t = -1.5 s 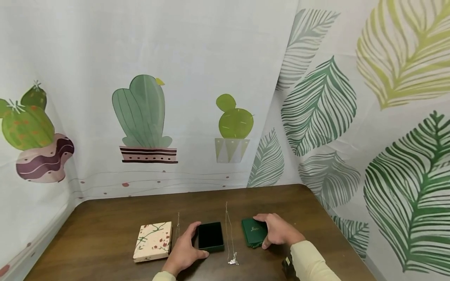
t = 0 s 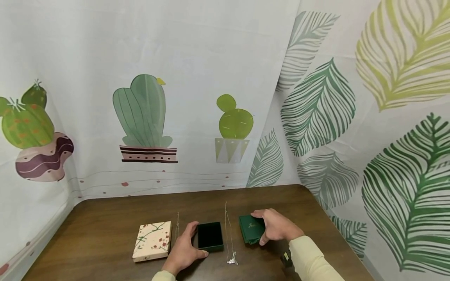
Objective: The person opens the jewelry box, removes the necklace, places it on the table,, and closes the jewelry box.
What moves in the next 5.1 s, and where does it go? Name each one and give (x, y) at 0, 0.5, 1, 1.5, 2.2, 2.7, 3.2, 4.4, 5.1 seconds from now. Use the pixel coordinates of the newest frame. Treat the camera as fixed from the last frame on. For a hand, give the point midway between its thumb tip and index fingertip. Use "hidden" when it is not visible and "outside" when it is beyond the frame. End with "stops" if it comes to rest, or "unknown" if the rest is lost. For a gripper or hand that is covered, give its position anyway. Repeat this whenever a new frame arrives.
green jewelry box lid: (252, 228) (246, 227) (242, 225) (237, 225) (229, 224) (224, 225) (218, 225) (209, 231) (208, 233)
right hand: (258, 231) (252, 230) (247, 228) (243, 228) (234, 227) (229, 228) (223, 228) (213, 234) (213, 237)

